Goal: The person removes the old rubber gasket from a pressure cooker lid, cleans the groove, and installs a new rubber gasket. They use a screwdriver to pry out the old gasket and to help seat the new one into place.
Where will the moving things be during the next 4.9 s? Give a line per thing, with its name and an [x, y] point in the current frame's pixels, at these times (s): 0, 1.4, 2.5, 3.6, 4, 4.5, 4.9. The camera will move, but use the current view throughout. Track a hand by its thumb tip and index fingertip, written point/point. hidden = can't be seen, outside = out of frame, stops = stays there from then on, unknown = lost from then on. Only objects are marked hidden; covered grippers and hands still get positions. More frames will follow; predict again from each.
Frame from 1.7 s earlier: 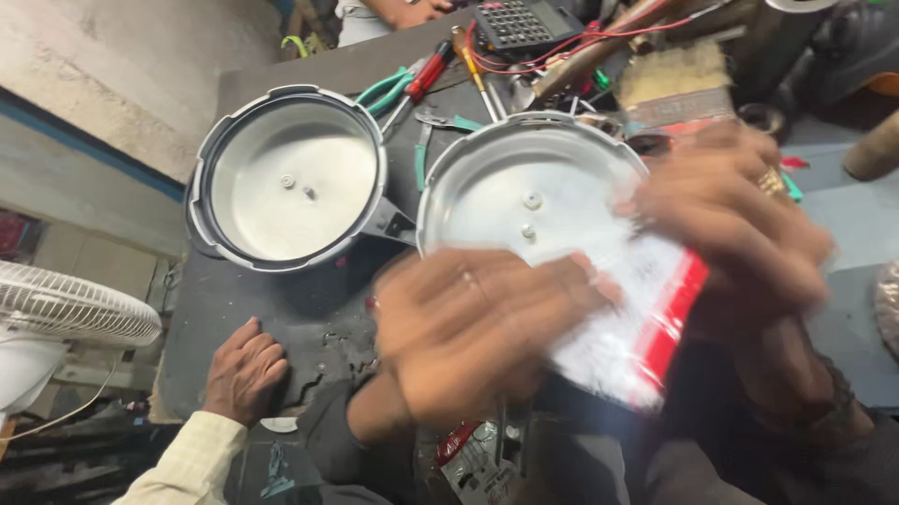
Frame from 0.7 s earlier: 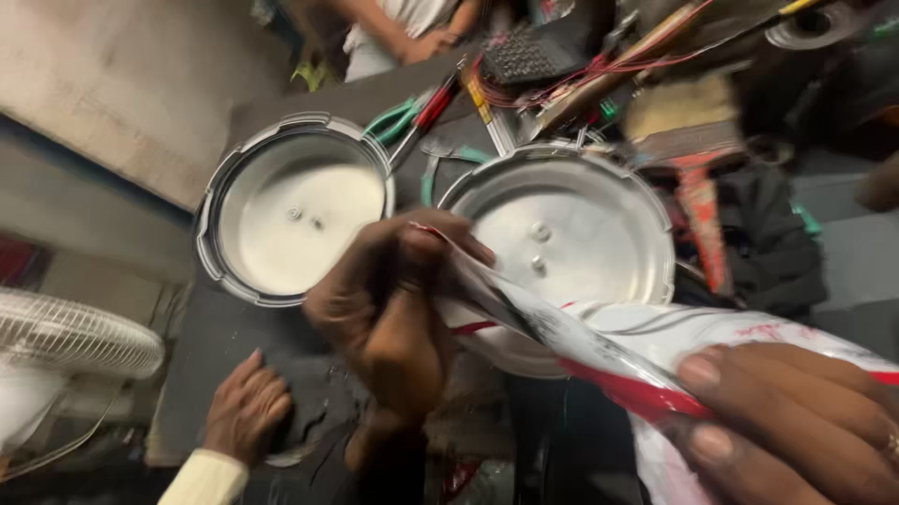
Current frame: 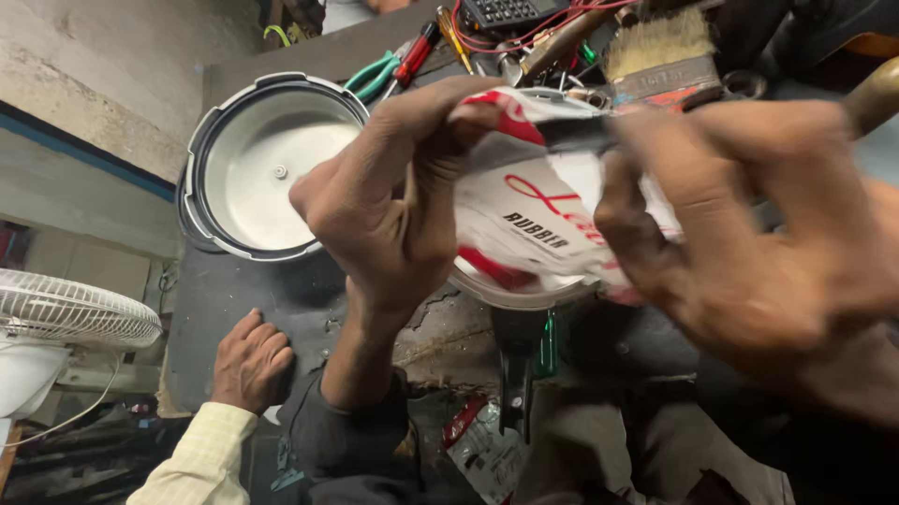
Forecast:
red and white plastic gasket packet: [541, 203] [228, 303] [241, 317] stops
black rubber gasket ring: [576, 133] [512, 249] [522, 222] [519, 223] [524, 225] [528, 221] [526, 210]
silver pressure cooker lid with black handle: [527, 281] [527, 281] [506, 225] [507, 228] [511, 233] [499, 239] [497, 232]
left hand: [446, 135]/[451, 114] [150, 247]/[90, 218] [447, 172]/[433, 139] [425, 159]/[431, 152] [428, 214]/[429, 149] [432, 184]/[434, 140] [426, 178]/[425, 137]
right hand: [626, 179]/[610, 129] [597, 182]/[611, 179] [584, 141]/[611, 124] [580, 136]/[603, 108] [589, 164]/[590, 123] [494, 329]/[495, 308] [507, 305]/[514, 294]

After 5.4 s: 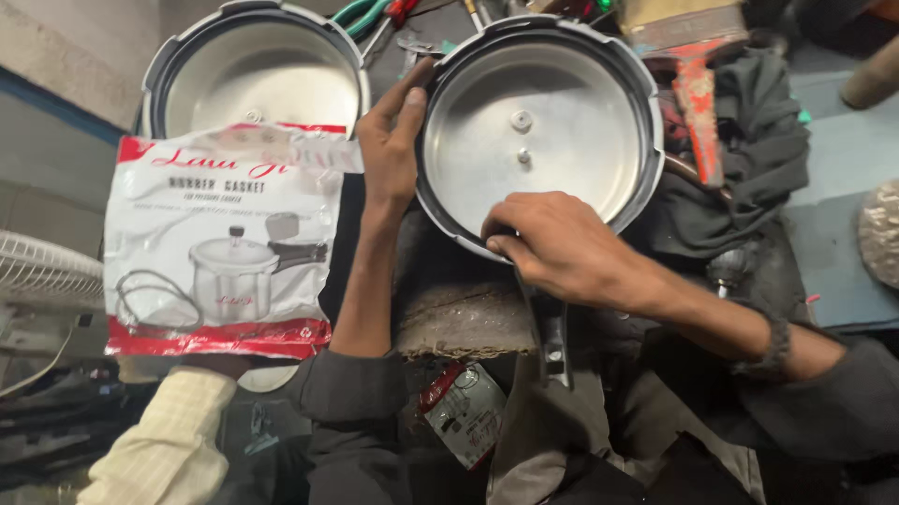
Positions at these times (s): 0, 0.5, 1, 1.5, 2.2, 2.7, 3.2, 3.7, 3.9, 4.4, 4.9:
black rubber gasket ring: [538, 144] [536, 145] [534, 145] [536, 146] [534, 151] [537, 149] [530, 155] [522, 150] [526, 150] [537, 143] [518, 99]
silver pressure cooker lid with black handle: [537, 143] [534, 145] [532, 145] [534, 145] [534, 151] [536, 151] [530, 155] [521, 151] [526, 151] [536, 144] [519, 102]
left hand: [418, 94]/[427, 64] [419, 96]/[428, 67] [416, 99]/[424, 69] [420, 99]/[426, 67] [418, 101]/[425, 72] [420, 104]/[424, 74] [417, 106]/[423, 78] [406, 102]/[410, 70] [413, 99]/[415, 71] [395, 90]/[402, 71] [356, 96]/[293, 69]
right hand: [496, 247]/[496, 234] [614, 234]/[596, 226] [604, 230]/[596, 221] [593, 233]/[579, 233] [571, 254]/[576, 243] [640, 206]/[618, 196] [642, 187]/[608, 174] [637, 184]/[623, 171] [641, 197]/[615, 165] [549, 300]/[554, 273] [538, 247]/[540, 237]

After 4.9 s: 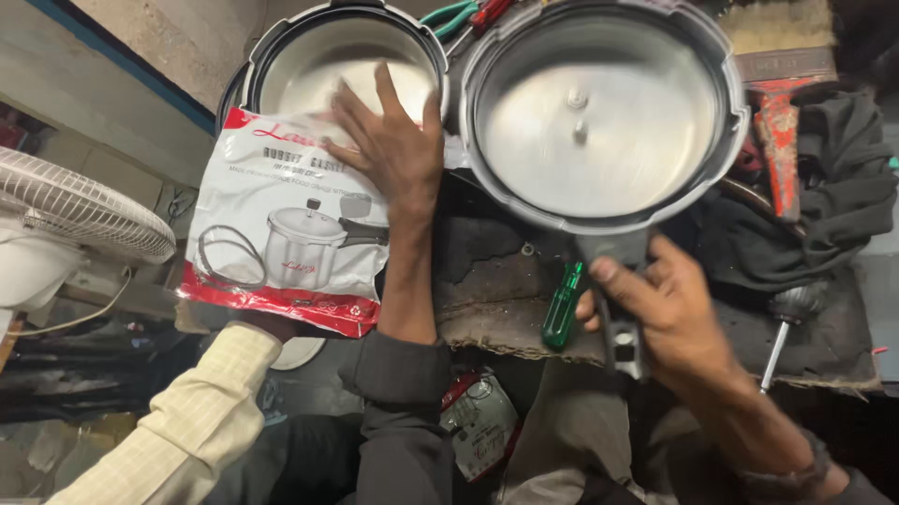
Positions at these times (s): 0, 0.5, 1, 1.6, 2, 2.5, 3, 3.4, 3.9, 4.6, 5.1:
red and white plastic gasket packet: [292, 222] [400, 147] [538, 124] [531, 124] [532, 125] [598, 170] [790, 83] [761, 83] [761, 94] [754, 100] [753, 97]
black rubber gasket ring: [601, 112] [511, 7] [345, 57] [367, 102] [370, 99] [370, 99] [380, 96] [378, 83] [347, 81] [313, 78] [332, 105]
silver pressure cooker lid with black handle: [601, 115] [512, 16] [345, 61] [367, 105] [370, 102] [370, 102] [380, 100] [379, 87] [348, 84] [317, 82] [334, 108]
cream-toned pressure cooker lid with black handle: [347, 77] [347, 77] [347, 77] [347, 77] [347, 77] [347, 77] [347, 77] [347, 77] [365, 93] [376, 89] [393, 83]
left hand: [435, 94]/[383, 62] [521, 159]/[519, 159] [320, 273]/[308, 290] [319, 263]/[305, 286] [319, 261]/[300, 285] [654, 255]/[659, 259] [443, 186]/[448, 205] [480, 124]/[487, 135] [460, 128]/[463, 133] [293, 168]/[324, 176] [219, 225]/[288, 213]
right hand: [597, 259]/[596, 251] [528, 183]/[506, 174] [424, 171]/[433, 141] [419, 177]/[416, 167] [467, 225]/[472, 165] [678, 253]/[638, 173] [731, 168]/[708, 132] [739, 160]/[718, 135] [733, 166]/[716, 142] [729, 168]/[708, 148] [722, 171]/[703, 151]

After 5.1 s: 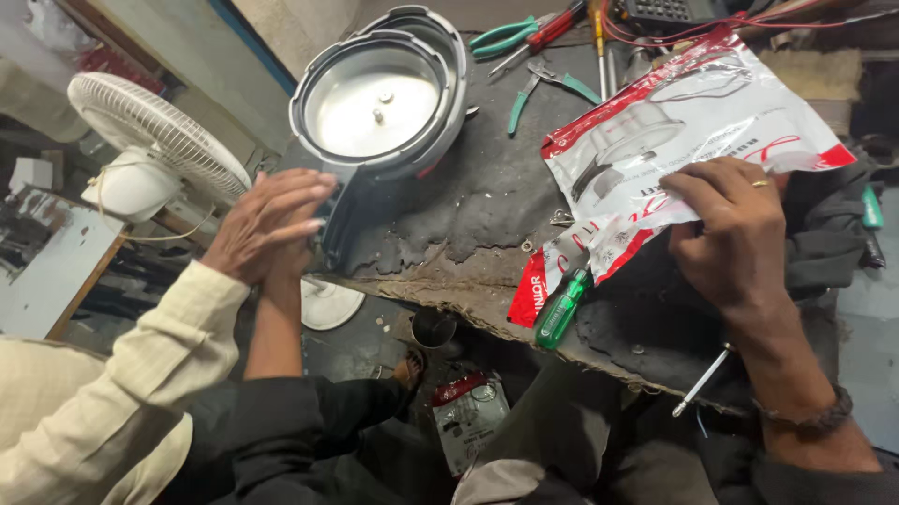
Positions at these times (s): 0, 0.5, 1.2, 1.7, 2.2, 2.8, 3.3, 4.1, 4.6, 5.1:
red and white plastic gasket packet: [681, 140] [658, 135] [629, 130] [650, 124] [641, 116] [731, 103] [715, 127] [781, 33] stops
black rubber gasket ring: [372, 101] [370, 91] [370, 91] [362, 81] hidden hidden hidden hidden hidden hidden
silver pressure cooker lid with black handle: [374, 104] [371, 95] [371, 95] [364, 88] [411, 64] [547, 136] [494, 182] [508, 156] [514, 133] [507, 147]
cream-toned pressure cooker lid with black handle: [396, 87] [370, 97] stops
large green-handled screwdriver: [579, 278] [579, 278] [579, 278] [579, 278] [579, 278] [579, 278] [579, 278] [579, 278] [591, 282] [886, 398]
left hand: [264, 178]/[318, 180] [326, 244]/[332, 239] [342, 198]/[348, 200] [311, 144]/[307, 139] [402, 84]/[379, 55] [510, 238]/[558, 202] [478, 281]/[509, 259] [532, 214]/[505, 162] [524, 173]/[503, 123] [529, 186]/[513, 119]
right hand: [688, 209]/[670, 187] [693, 211]/[673, 185] [703, 210]/[680, 187] [692, 213]/[672, 183] [693, 206]/[668, 176] [733, 204]/[719, 176] [875, 129]/outside [631, 266]/[620, 244] [588, 338]/[576, 316] outside

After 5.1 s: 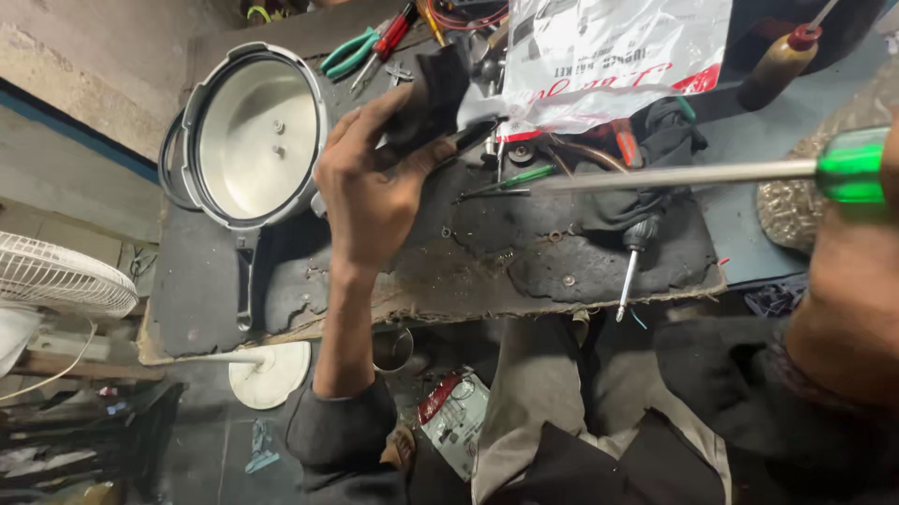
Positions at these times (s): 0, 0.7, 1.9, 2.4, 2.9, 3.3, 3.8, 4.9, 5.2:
silver pressure cooker lid with black handle: [414, 119] [396, 127] [433, 119] [412, 125] [404, 119] [407, 110] [412, 113] stops
large green-handled screwdriver: [759, 171] [627, 35] [737, 106] [678, 114] outside outside hidden outside [648, 27]
left hand: [448, 143]/[414, 87] [452, 143]/[423, 89] [468, 154]/[441, 96] [467, 148]/[431, 90] [458, 134]/[421, 77] [463, 132]/[424, 72] [464, 124]/[436, 59] [459, 136]/[425, 73] [465, 135]/[429, 73]

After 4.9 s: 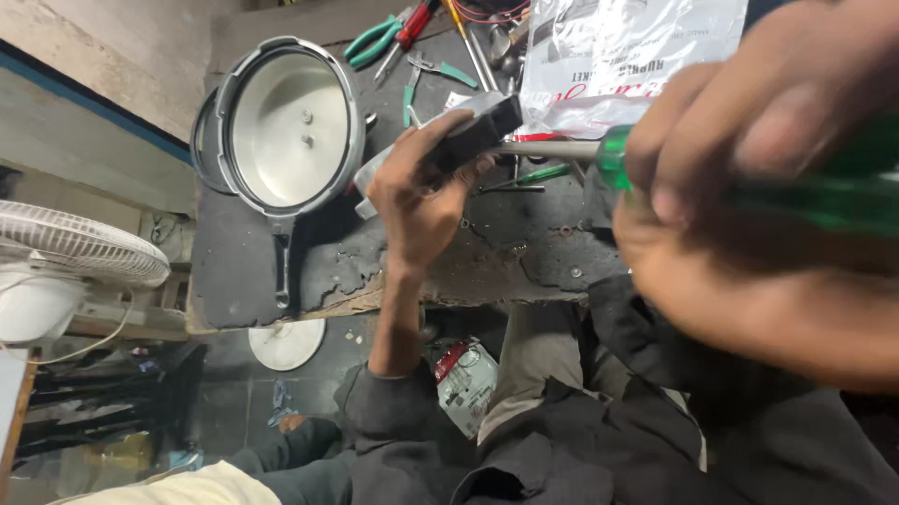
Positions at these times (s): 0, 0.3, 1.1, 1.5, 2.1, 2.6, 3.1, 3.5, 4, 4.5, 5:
silver pressure cooker lid with black handle: [442, 143] [447, 141] [447, 137] [446, 133] [448, 135] [440, 133] [435, 138] stops
large green-handled screwdriver: [611, 156] [622, 160] [640, 160] [643, 152] [654, 124] [631, 139] [598, 160] [580, 165] [608, 162] [566, 157] [567, 155]
left hand: [486, 161]/[461, 114] [491, 160]/[464, 112] [495, 156]/[468, 108] [489, 153]/[465, 107] [493, 149]/[471, 100] [487, 147]/[463, 102] [479, 151]/[455, 103] [465, 150]/[440, 103] [478, 154]/[452, 104] stops
right hand: [646, 239]/[722, 225] [657, 222]/[745, 199] [673, 189]/[754, 222] [723, 232]/[804, 232] [704, 228]/[840, 198] [664, 248]/[827, 213] [618, 255]/[780, 207] [598, 255]/[761, 191] [623, 268]/[787, 238] [819, 273]/[758, 275] [677, 259]/[711, 229]

